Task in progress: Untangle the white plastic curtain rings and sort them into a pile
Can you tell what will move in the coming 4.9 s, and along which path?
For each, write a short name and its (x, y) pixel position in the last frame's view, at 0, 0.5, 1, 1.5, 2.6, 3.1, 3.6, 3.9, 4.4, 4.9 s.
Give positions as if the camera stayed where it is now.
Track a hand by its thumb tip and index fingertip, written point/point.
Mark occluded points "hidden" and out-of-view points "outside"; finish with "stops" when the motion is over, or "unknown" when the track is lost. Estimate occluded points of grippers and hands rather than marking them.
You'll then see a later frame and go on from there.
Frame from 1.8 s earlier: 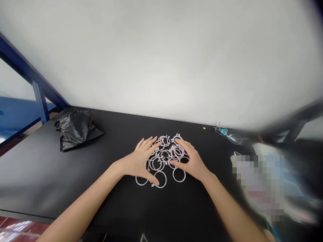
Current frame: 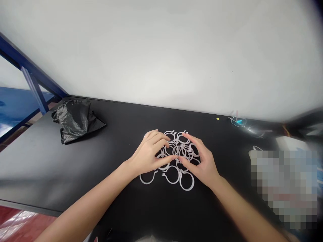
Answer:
single white plastic curtain ring: hidden hidden hidden hidden (181, 158) (180, 160) (166, 141) (125, 127) stops
left hand: (175, 156)/(169, 150) (172, 154)/(172, 148) (173, 155)/(172, 150) (173, 154)/(173, 150) (182, 162)/(189, 150) (183, 167)/(190, 151) (170, 152)/(173, 139) (130, 128)/(131, 123) (148, 138)/(158, 131) (156, 141)/(167, 135)
right hand: (180, 155)/(183, 136) (185, 147)/(184, 147) (184, 148)/(181, 149) (183, 149)/(179, 147) (179, 164)/(179, 157) (189, 159)/(187, 157) (191, 153)/(188, 145) (194, 144)/(193, 143) (184, 148)/(182, 141) (189, 146)/(186, 137)

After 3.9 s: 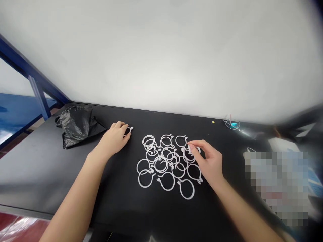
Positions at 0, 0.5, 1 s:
left hand: (130, 132)/(130, 127) (147, 141)/(156, 135) (155, 144)/(165, 138)
right hand: (191, 146)/(189, 145) (181, 150)/(179, 144) (186, 148)/(183, 139)

